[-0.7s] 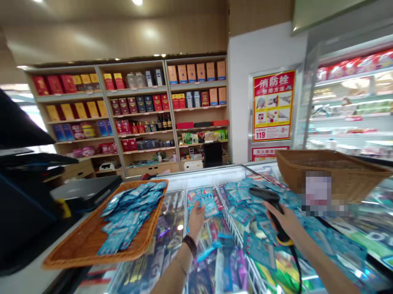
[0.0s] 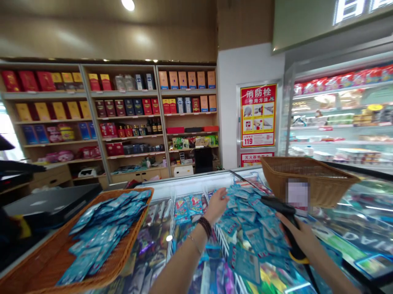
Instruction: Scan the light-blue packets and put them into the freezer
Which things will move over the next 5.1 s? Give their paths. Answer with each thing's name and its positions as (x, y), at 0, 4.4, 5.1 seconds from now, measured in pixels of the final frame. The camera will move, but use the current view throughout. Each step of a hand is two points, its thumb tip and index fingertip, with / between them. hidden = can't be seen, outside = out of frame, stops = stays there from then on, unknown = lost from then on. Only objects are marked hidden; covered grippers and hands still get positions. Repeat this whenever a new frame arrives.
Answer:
black and yellow barcode scanner: (289, 224) (281, 216) (255, 212)
left hand: (231, 199)/(228, 189) (211, 210)/(208, 206) (195, 202)/(195, 193)
right hand: (273, 214)/(281, 228) (266, 207)/(274, 218) (243, 207)/(248, 215)

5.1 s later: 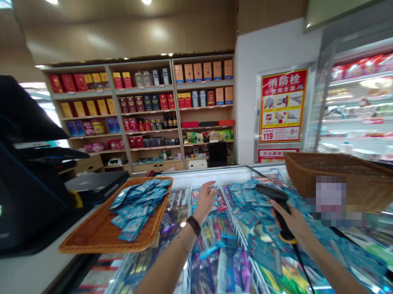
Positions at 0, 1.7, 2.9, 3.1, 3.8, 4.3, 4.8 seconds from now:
black and yellow barcode scanner: (281, 207) (213, 217) (208, 226) (209, 226) (267, 215) (327, 222) (263, 209)
light-blue packet: hidden hidden hidden (176, 203) (210, 202) (263, 190) hidden
right hand: (267, 200)/(273, 209) (203, 214)/(209, 221) (198, 223)/(207, 236) (198, 223)/(208, 236) (253, 207)/(261, 217) (308, 211)/(318, 225) (250, 202)/(258, 212)

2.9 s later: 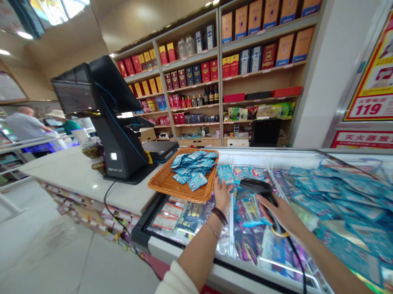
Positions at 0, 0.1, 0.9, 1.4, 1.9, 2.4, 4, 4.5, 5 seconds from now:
black and yellow barcode scanner: (267, 201) (268, 201) (369, 212) outside (363, 203) (262, 193) (334, 203) outside outside
light-blue packet: hidden (226, 173) (265, 179) (359, 181) hidden hidden hidden hidden hidden
light-blue packet: hidden hidden (226, 183) (226, 183) (226, 183) (228, 184) (246, 183) (334, 191) hidden
right hand: (255, 194)/(263, 209) (255, 195)/(264, 209) (343, 196)/(351, 211) outside (339, 189)/(348, 205) (250, 188)/(258, 200) (319, 192)/(323, 207) outside outside

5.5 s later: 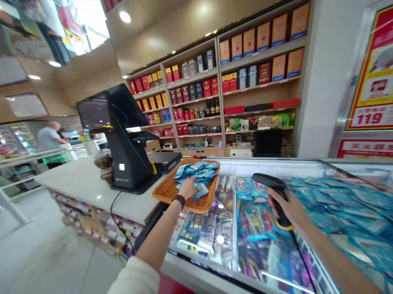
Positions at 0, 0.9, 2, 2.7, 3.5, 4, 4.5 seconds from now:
black and yellow barcode scanner: (278, 194) (271, 205) (279, 206) outside (279, 197) (266, 203) (264, 204)
light-blue packet: (200, 191) (238, 187) (238, 189) (330, 191) hidden hidden hidden
left hand: (199, 190)/(198, 181) (240, 192)/(237, 193) (240, 195)/(234, 191) (329, 196)/(324, 185) (214, 178)/(214, 171) (210, 184)/(209, 170) (193, 189)/(204, 186)
right hand: (265, 189)/(271, 200) (259, 198)/(261, 207) (268, 198)/(273, 214) outside (266, 189)/(270, 197) (253, 197)/(257, 202) (252, 197)/(260, 208)

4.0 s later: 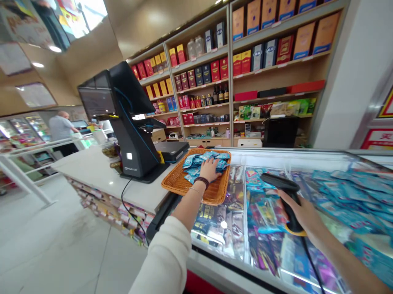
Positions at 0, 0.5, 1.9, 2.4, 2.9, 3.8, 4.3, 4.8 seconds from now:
black and yellow barcode scanner: (289, 198) (288, 200) (284, 205) (278, 207) (330, 206) outside (284, 189) (279, 197)
light-blue packet: hidden hidden (242, 181) (241, 181) (266, 186) hidden hidden hidden
left hand: (220, 175)/(220, 160) (203, 179)/(214, 177) (244, 182)/(239, 179) (243, 184)/(238, 178) (266, 188)/(261, 184) (329, 186)/(323, 176) (210, 174)/(210, 169) (207, 176)/(202, 174)
right hand: (274, 191)/(277, 196) (274, 191)/(280, 203) (270, 199)/(280, 215) (266, 205)/(278, 220) (313, 197)/(323, 214) outside (269, 183)/(276, 194) (265, 190)/(273, 204)

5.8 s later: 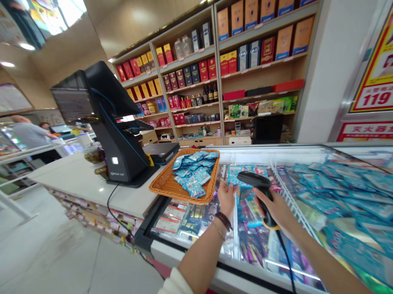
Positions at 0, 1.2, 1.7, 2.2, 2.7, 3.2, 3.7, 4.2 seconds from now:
black and yellow barcode scanner: (263, 194) outside (321, 182) (259, 193) (270, 191) (261, 194) (263, 194) outside
light-blue packet: (237, 176) (327, 171) hidden hidden hidden hidden hidden hidden
light-blue packet: hidden hidden hidden hidden hidden (233, 178) (232, 178) (281, 176)
left hand: (233, 180)/(229, 184) (344, 180)/(340, 172) (227, 170)/(228, 162) (192, 182)/(187, 179) unknown
right hand: (250, 189)/(257, 202) outside (301, 174)/(309, 186) (247, 188)/(254, 202) (258, 185)/(262, 196) (251, 193)/(258, 203) (254, 192)/(262, 203) (392, 195)/outside

